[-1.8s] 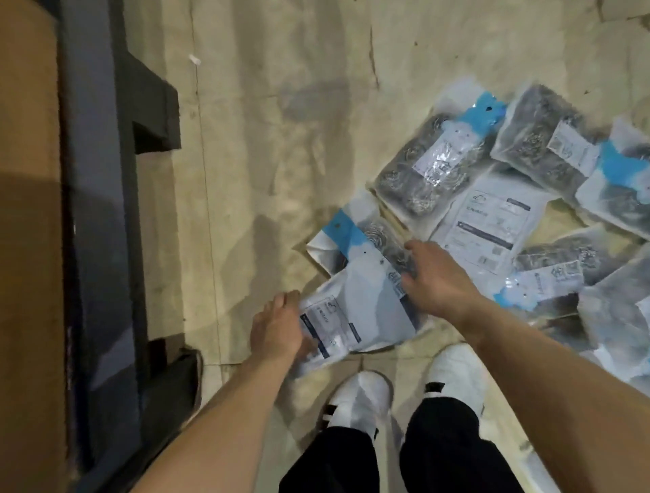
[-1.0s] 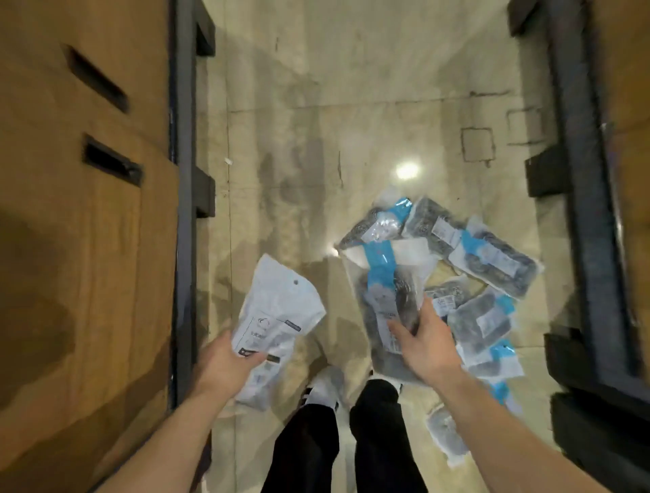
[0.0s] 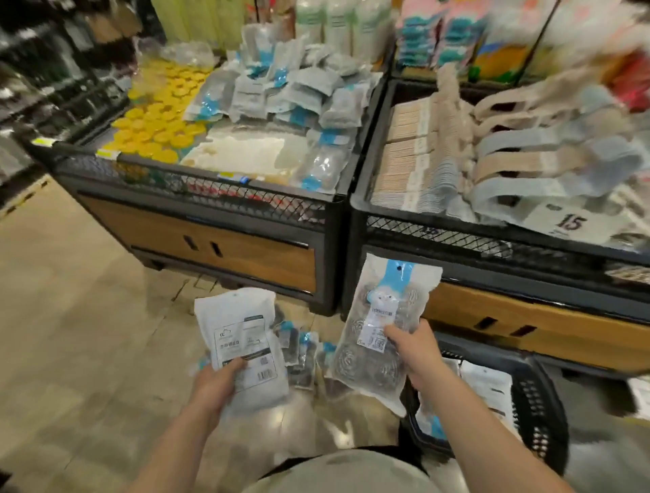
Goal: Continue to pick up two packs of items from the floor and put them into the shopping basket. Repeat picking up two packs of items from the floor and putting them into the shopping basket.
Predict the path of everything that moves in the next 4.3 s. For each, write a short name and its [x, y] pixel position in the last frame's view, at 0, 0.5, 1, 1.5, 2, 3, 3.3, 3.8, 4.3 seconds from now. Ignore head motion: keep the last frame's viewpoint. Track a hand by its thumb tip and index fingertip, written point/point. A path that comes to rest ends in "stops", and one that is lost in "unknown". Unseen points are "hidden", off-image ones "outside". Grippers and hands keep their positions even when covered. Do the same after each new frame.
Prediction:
steel scourer pack, white back label: [242, 346] [435, 341] [497, 363] [519, 386] [506, 394] [502, 394] [496, 400] [485, 401] [485, 401]
steel scourer pack, blue stripe: [382, 327] [536, 370] [644, 469] [624, 444] [538, 394] [542, 415] [528, 412] [531, 402] [531, 402]
left hand: [244, 367]/[242, 358] [443, 350]/[430, 344] [495, 367]/[486, 358] [522, 394]/[508, 390] [509, 397]/[484, 395] [520, 413]/[503, 398] [491, 408]/[478, 394] [438, 381]/[424, 365] [310, 419]/[294, 406]
right hand: [380, 325]/[393, 316] [579, 378]/[585, 374] outside outside [572, 409]/[577, 399] [558, 412]/[571, 405] [538, 409]/[554, 399] [500, 374]/[503, 356] [360, 384]/[360, 367]

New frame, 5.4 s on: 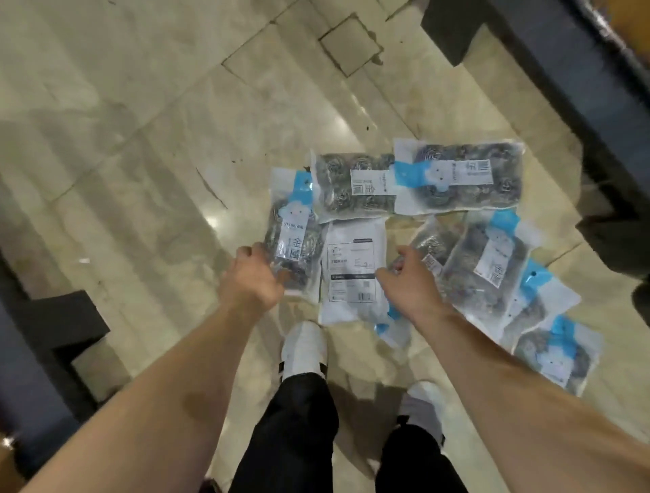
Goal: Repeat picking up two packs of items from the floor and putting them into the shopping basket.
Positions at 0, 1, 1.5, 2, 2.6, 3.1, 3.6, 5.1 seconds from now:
steel scourer pack, blue stripe: [295, 234] outside hidden hidden hidden hidden hidden outside
steel scourer pack, white back label: [353, 269] hidden hidden hidden hidden hidden hidden outside

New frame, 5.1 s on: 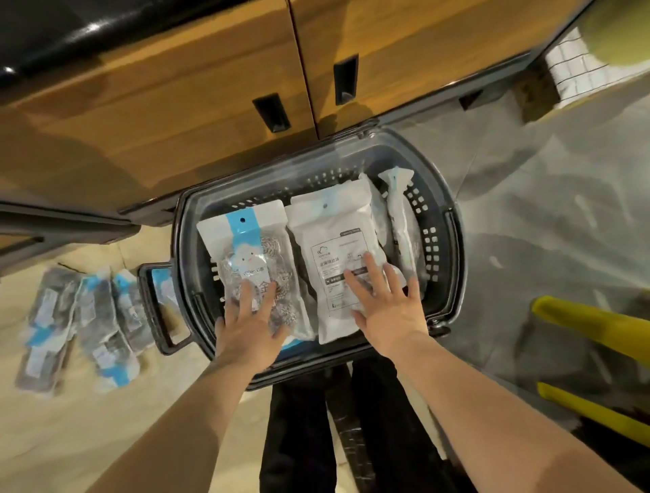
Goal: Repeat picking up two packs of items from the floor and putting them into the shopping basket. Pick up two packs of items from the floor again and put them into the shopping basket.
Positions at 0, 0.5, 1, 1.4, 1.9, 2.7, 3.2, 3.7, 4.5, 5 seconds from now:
steel scourer pack, blue stripe: [254, 274] [274, 281] stops
steel scourer pack, white back label: [342, 256] [328, 276] stops
steel scourer pack, blue stripe: [41, 364] [41, 364] [41, 364] [41, 364] [41, 364] [44, 357] outside outside hidden hidden
steel scourer pack, blue stripe: [53, 305] [53, 305] [53, 305] [53, 305] [53, 305] [50, 313] outside hidden hidden hidden
left hand: [286, 319]/[271, 278] [141, 372]/[120, 338] outside outside [2, 436]/[4, 435] [55, 373]/[16, 355] outside outside unknown
right hand: [356, 304]/[349, 264] [223, 336]/[227, 294] outside/[28, 410] outside outside [67, 318]/[23, 325] outside unknown

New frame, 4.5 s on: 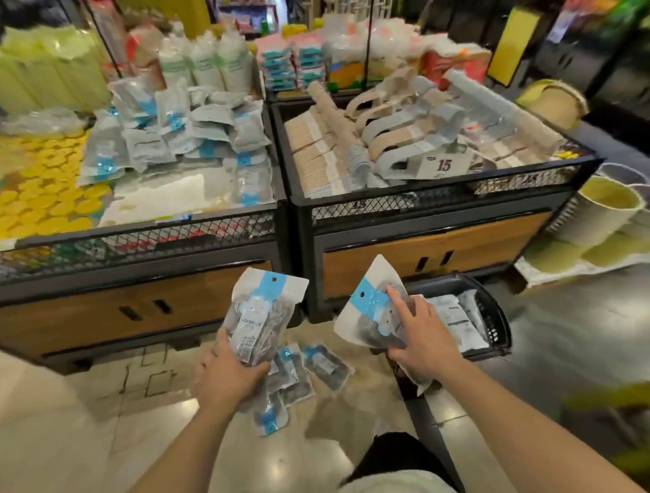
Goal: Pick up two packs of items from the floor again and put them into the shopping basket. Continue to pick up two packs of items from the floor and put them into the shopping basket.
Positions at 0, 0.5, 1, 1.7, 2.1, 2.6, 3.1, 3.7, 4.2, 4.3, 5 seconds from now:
steel scourer pack, blue stripe: [256, 325] [417, 302] [450, 299] [430, 301] [422, 307] [421, 313] [415, 311] stops
steel scourer pack, blue stripe: [384, 317] [578, 338] [586, 315] [497, 302] [463, 309] [456, 313] stops
steel scourer pack, blue stripe: [269, 412] [269, 412] [269, 412] [269, 412] [269, 412] [269, 412] [269, 412] [269, 412] [269, 412] [269, 412] [259, 401]
left hand: [271, 360]/[221, 328] [435, 330]/[391, 298] [477, 319]/[429, 298] [450, 312]/[413, 306] [439, 317]/[409, 310] [441, 325]/[418, 311] [407, 324]/[389, 316] [299, 406]/[279, 405] [255, 413]/[239, 417] [256, 411]/[241, 414] [264, 400]/[253, 410]
right hand: [381, 344]/[392, 282] [576, 359]/[614, 303] [588, 328]/[607, 278] [494, 303]/[499, 276] [454, 305]/[462, 288] [452, 319]/[448, 304] [435, 308]/[429, 295] [343, 357]/[336, 349] [286, 360]/[287, 353] [280, 362]/[284, 356] [268, 373]/[277, 353]

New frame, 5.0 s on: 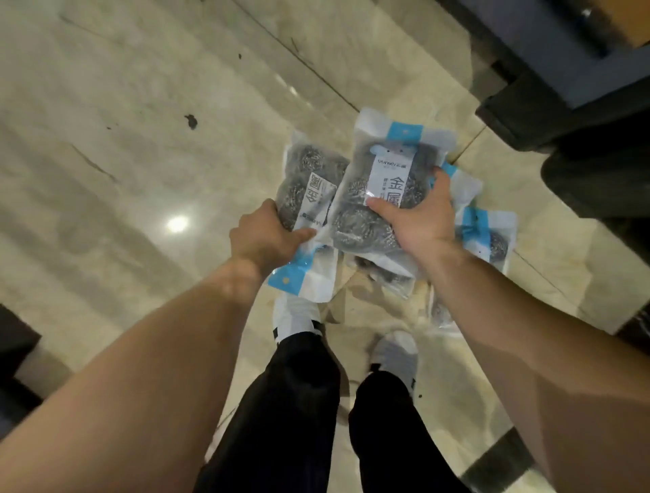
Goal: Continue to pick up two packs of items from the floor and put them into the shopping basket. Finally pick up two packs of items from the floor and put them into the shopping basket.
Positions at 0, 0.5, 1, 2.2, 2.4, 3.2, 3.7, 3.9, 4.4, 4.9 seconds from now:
steel scourer pack, blue stripe: [308, 215] hidden hidden hidden hidden outside outside outside outside outside
steel scourer pack, blue stripe: [388, 188] hidden hidden hidden hidden outside outside outside outside outside

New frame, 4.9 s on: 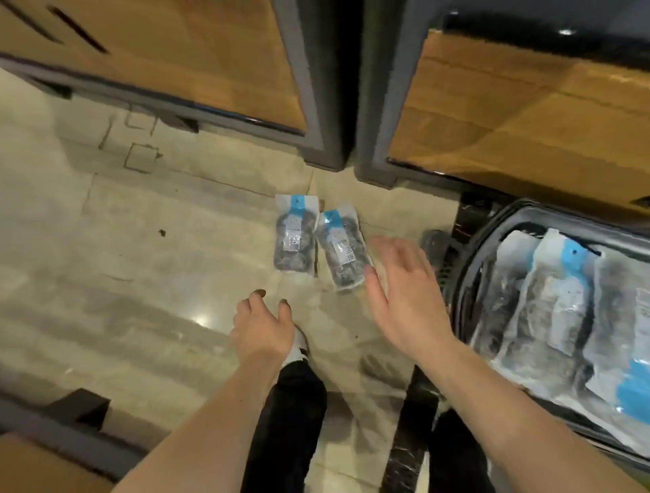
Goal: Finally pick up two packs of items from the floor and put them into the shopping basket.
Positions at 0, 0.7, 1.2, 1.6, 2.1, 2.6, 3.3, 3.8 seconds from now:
steel scourer pack, blue stripe: [296, 235] [294, 233] [254, 235] outside [81, 401] outside outside [565, 301]
steel scourer pack, blue stripe: [343, 248] [344, 247] [313, 246] [156, 316] hidden hidden outside outside
left hand: [279, 299]/[260, 293] [294, 257]/[276, 254] [262, 259]/[253, 261] outside/[3, 367] outside/[64, 477] unknown
right hand: [369, 265]/[373, 240] [338, 261]/[357, 236] [302, 251]/[332, 215] [98, 378]/[208, 213] unknown

